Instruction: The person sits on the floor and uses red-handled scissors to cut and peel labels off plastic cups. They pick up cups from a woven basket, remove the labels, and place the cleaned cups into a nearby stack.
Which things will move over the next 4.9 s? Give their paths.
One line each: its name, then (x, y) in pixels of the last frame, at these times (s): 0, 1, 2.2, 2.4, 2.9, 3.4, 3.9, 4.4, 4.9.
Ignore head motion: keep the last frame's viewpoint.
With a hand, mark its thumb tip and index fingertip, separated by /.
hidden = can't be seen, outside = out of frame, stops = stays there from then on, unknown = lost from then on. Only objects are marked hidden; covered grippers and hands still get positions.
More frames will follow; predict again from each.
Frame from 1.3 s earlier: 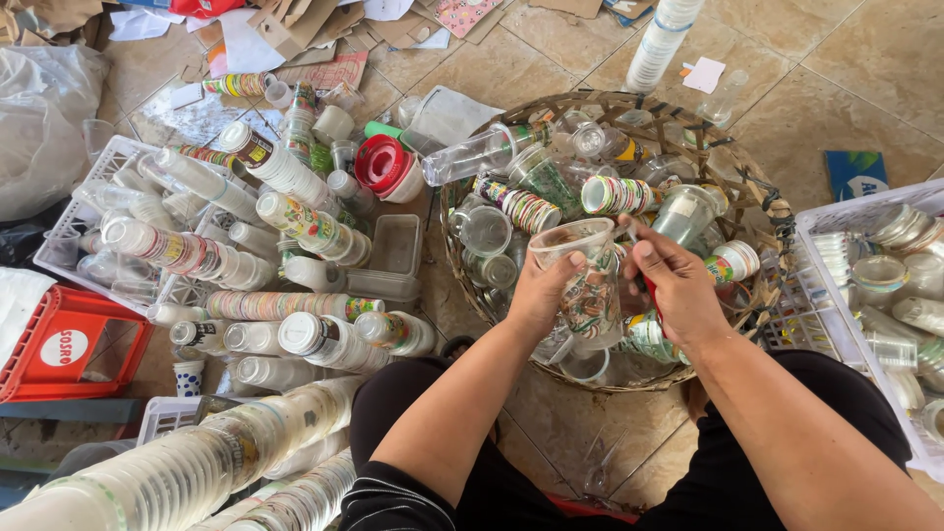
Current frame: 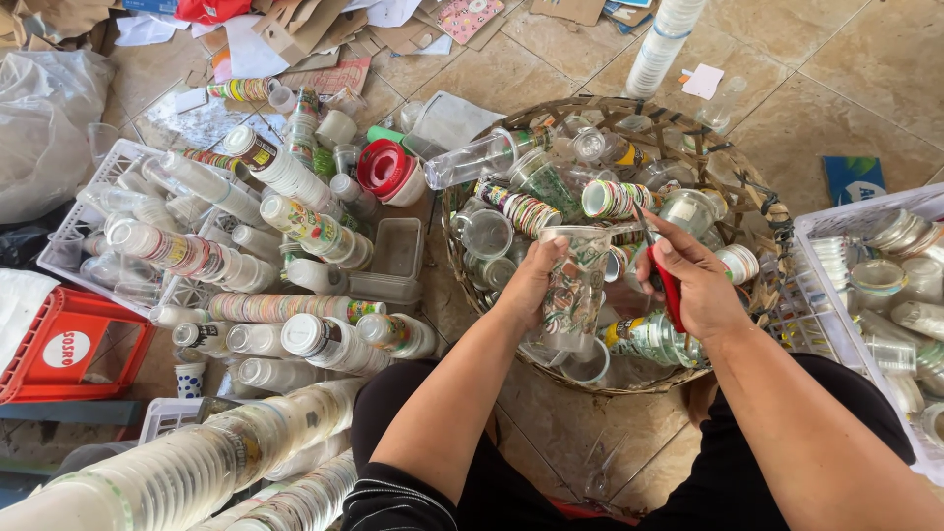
clear plastic cup with orange and green print: (574, 283) (584, 299) (498, 243) (503, 252) (508, 251) (525, 257) (562, 239) (558, 222) (413, 180)
red-handled scissors: (664, 277) hidden hidden hidden hidden (624, 298) (629, 300) (612, 290) (628, 284)
left hand: (563, 238)/(557, 247) (574, 243)/(563, 254) (505, 221)/(462, 192) (504, 219)/(472, 194) (492, 207)/(476, 191) (511, 211)/(490, 203) (549, 248)/(514, 232) (570, 281)/(556, 261) (426, 221)/(403, 225)
right hand: (663, 242)/(648, 211) (615, 267)/(605, 257) (575, 293)/(586, 274) (582, 288)/(583, 277) (592, 292)/(581, 284) (592, 281)/(596, 284) (606, 270)/(610, 273) (598, 262)/(597, 266) (614, 243)/(596, 240)

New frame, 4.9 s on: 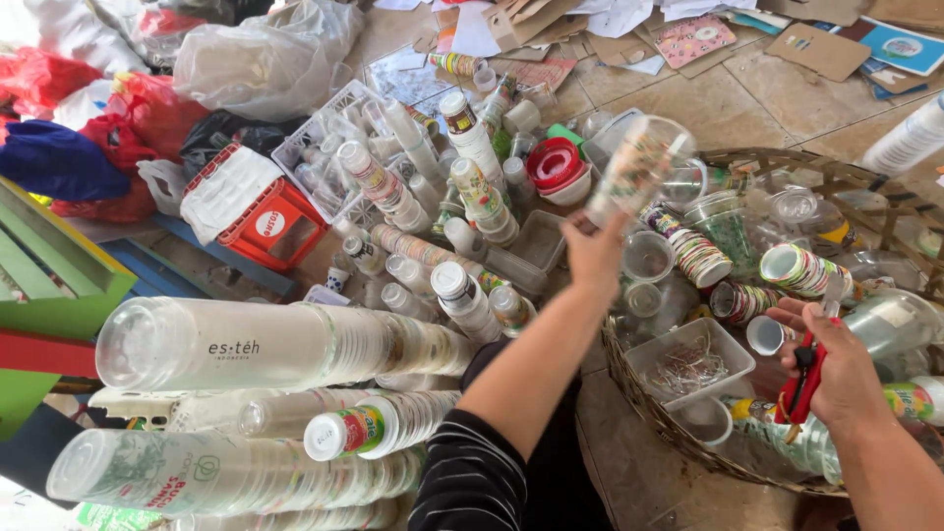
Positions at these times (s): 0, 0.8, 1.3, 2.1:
clear plastic cup with orange and green print: (634, 174) (474, 160) (477, 153) (494, 159)
red-handled scissors: (810, 358) (858, 392) (851, 384) (894, 405)
left hand: (623, 216)/(591, 213) (479, 153)/(437, 133) (462, 173)/(462, 143) (575, 166)/(570, 154)
right hand: (814, 311)/(789, 302) (841, 354)/(809, 355) (834, 351)/(803, 350) (888, 358)/(863, 350)

